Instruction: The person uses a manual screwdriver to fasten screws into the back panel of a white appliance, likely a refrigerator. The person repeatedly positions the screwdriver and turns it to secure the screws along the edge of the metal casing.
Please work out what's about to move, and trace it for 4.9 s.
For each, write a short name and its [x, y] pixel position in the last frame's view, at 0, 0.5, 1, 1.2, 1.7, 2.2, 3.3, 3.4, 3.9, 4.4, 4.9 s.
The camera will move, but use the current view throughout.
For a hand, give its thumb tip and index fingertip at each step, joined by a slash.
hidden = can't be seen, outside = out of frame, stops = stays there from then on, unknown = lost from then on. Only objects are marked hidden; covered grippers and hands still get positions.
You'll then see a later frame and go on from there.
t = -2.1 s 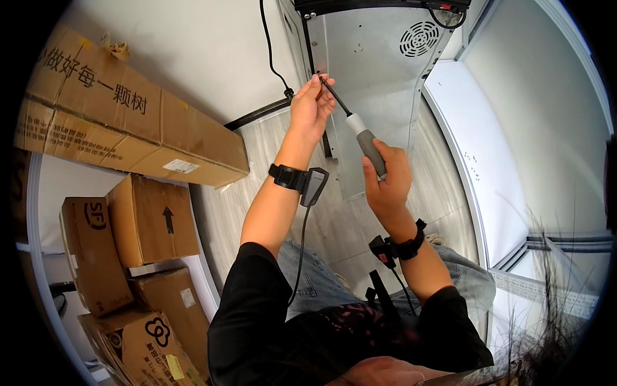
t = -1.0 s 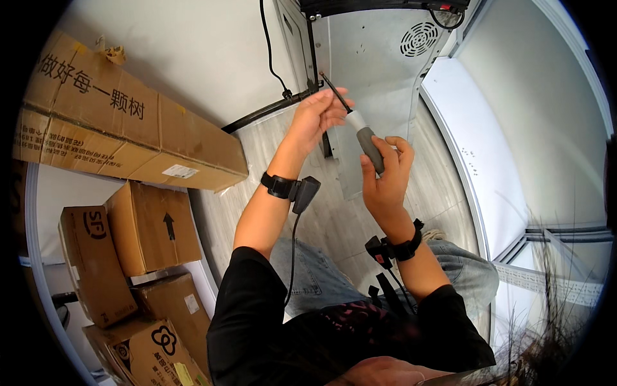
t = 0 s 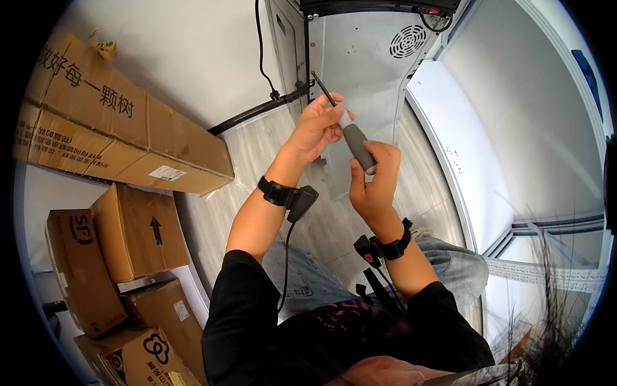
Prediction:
gray-handled screwdriver: [347, 123] [350, 122] [346, 122] [346, 123] [346, 122] [347, 121] [350, 117] [349, 117] [347, 119] [400, 133] [461, 147]
left hand: [339, 104]/[344, 100] [341, 108]/[350, 99] [341, 105]/[346, 98] [338, 105]/[345, 97] [338, 105]/[347, 97] [337, 106]/[346, 95] [323, 85]/[330, 76] [324, 85]/[331, 76] [318, 82]/[327, 75] [335, 95]/[338, 86] [428, 150]/[429, 147]
right hand: [356, 158]/[371, 139] [358, 159]/[377, 139] [349, 159]/[369, 138] [354, 157]/[370, 137] [354, 157]/[374, 134] [355, 154]/[378, 130] [356, 143]/[385, 123] [354, 145]/[383, 123] [361, 145]/[374, 132] [427, 151]/[423, 143] [475, 157]/[466, 154]

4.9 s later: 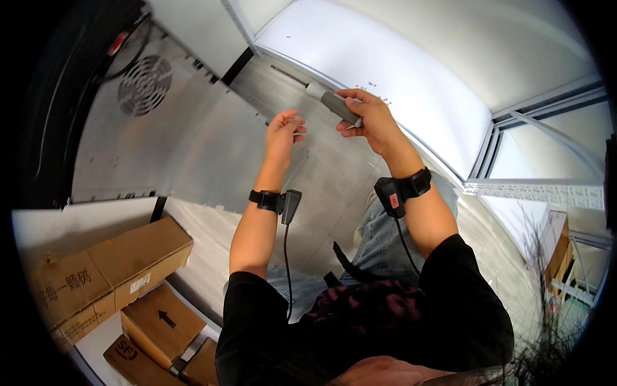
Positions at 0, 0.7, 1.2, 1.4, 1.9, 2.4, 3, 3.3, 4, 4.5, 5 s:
gray-handled screwdriver: [320, 93] [388, 59] [378, 57] [360, 63] [306, 90] [295, 93] [295, 89] [288, 81] [260, 55] [253, 62] [247, 61]
small metal screw: hidden hidden [342, 89] [317, 75] [253, 108] [242, 116] [243, 111] [229, 87] [198, 40] [194, 40] [193, 39]
left hand: [295, 116]/[297, 110] [351, 95]/[346, 90] [348, 84]/[346, 84] [315, 76]/[317, 77] [249, 111]/[252, 107] [237, 119]/[239, 115] [239, 111]/[242, 107] [224, 89]/[228, 84] [194, 44]/[204, 40] stops
right hand: [348, 94]/[338, 93] [400, 59]/[399, 65] [388, 59]/[388, 63] [372, 63]/[372, 65] [322, 81]/[320, 82] [310, 83]/[308, 84] [313, 83]/[310, 76] [315, 84]/[311, 72] [292, 82]/[293, 65] [277, 92]/[276, 79] [279, 93]/[276, 58]

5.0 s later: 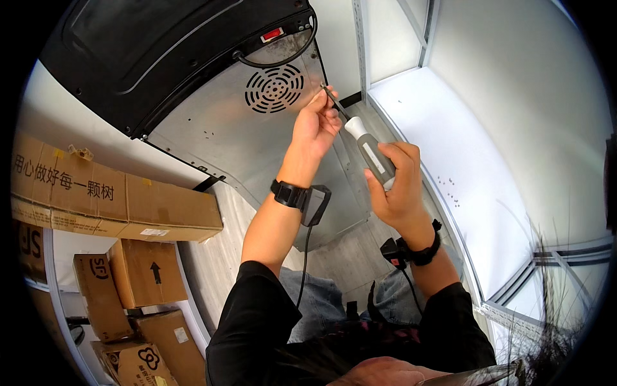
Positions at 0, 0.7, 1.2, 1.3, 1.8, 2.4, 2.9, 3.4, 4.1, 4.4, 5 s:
gray-handled screwdriver: [359, 131] [358, 131] [357, 130] [359, 129] [357, 126] [357, 126] [357, 126] [362, 124] [459, 146] [470, 160] [471, 168]
left hand: [322, 92]/[331, 89] [328, 94]/[337, 93] [329, 96]/[341, 95] [331, 96]/[342, 95] [330, 97]/[339, 98] [330, 94]/[341, 97] [331, 95]/[342, 97] [324, 96]/[334, 90] [414, 148]/[416, 144] [427, 179]/[427, 174] [426, 175]/[425, 174]
right hand: [372, 170]/[384, 146] [363, 173]/[381, 152] [363, 172]/[386, 145] [367, 167]/[390, 140] [366, 165]/[396, 137] [363, 165]/[390, 138] [360, 164]/[386, 138] [378, 157]/[389, 139] [480, 163]/[475, 157] [479, 176]/[480, 173] [479, 181]/[483, 176]

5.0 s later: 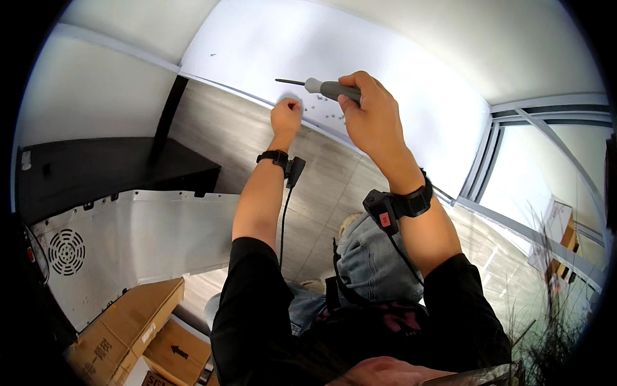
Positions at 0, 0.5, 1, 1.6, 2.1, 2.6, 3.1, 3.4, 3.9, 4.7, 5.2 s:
gray-handled screwdriver: [318, 87] [230, 154] [196, 190] [169, 217] [158, 224] [154, 227] [163, 210] [164, 213] [160, 216] stops
small metal screw: [292, 105] [178, 160] [148, 203] [138, 193] [120, 172] [120, 170] [103, 205] [103, 202] [103, 205] [102, 211] [101, 216]
left hand: [297, 104]/[296, 104] [175, 165]/[181, 162] [147, 206]/[147, 205] [134, 195]/[142, 191] [120, 177]/[124, 171] [122, 175]/[126, 170] [144, 195]/[155, 177] [151, 201]/[161, 188] [148, 209]/[152, 187] [150, 207]/[150, 180] [151, 206]/[149, 176]
right hand: [346, 97]/[348, 84] [271, 142]/[264, 133] [230, 178]/[221, 169] [212, 219]/[193, 212] [200, 245]/[186, 236] [196, 249]/[180, 242] [191, 244]/[187, 221] [195, 247]/[185, 222] [195, 247]/[185, 235] [192, 254]/[181, 233] [191, 256]/[179, 242]

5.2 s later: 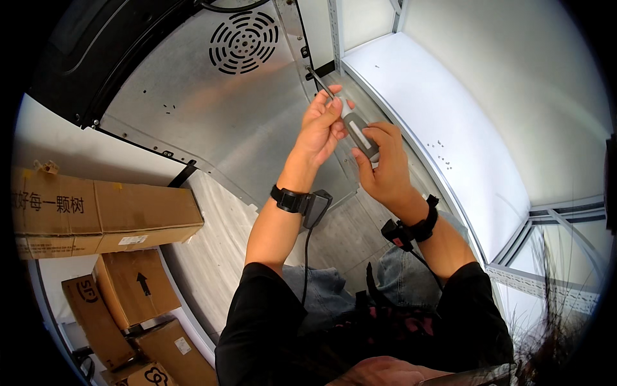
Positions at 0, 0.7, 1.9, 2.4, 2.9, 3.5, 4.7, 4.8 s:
gray-handled screwdriver: [345, 111] [345, 111] [345, 111] [349, 109] [349, 113] [423, 122] [435, 121] [428, 121]
left hand: [336, 101]/[341, 87] [338, 101]/[343, 87] [337, 103]/[350, 99] [340, 99]/[352, 97] [341, 98]/[352, 107] [407, 127]/[407, 133] [389, 133]/[392, 132] [383, 131]/[385, 130]
right hand: [357, 148]/[370, 128] [353, 150]/[372, 130] [351, 153]/[376, 126] [359, 147]/[379, 128] [359, 149]/[376, 126] [435, 139]/[441, 130] [445, 136]/[449, 129] [440, 135]/[443, 127]

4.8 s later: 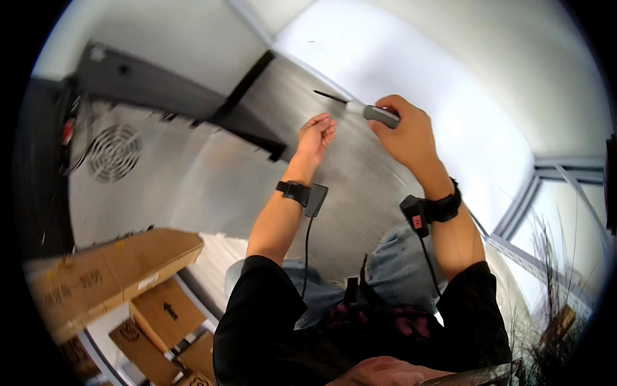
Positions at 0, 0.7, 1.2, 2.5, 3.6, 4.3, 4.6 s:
gray-handled screwdriver: [358, 108] [293, 161] [287, 159] [281, 153] [270, 156] [258, 155] [266, 154]
small metal screw: [327, 118] [245, 149] [236, 149] [238, 125] [238, 116] stops
left hand: [327, 120]/[330, 117] [237, 145]/[246, 144] [229, 148]/[236, 146] [232, 126]/[241, 123] [237, 120]/[242, 117] stops
right hand: [377, 123]/[382, 110] [317, 171]/[316, 154] [309, 170]/[310, 153] [307, 172]/[306, 152] [289, 181]/[291, 162] [281, 176]/[288, 154] [285, 185]/[299, 156]

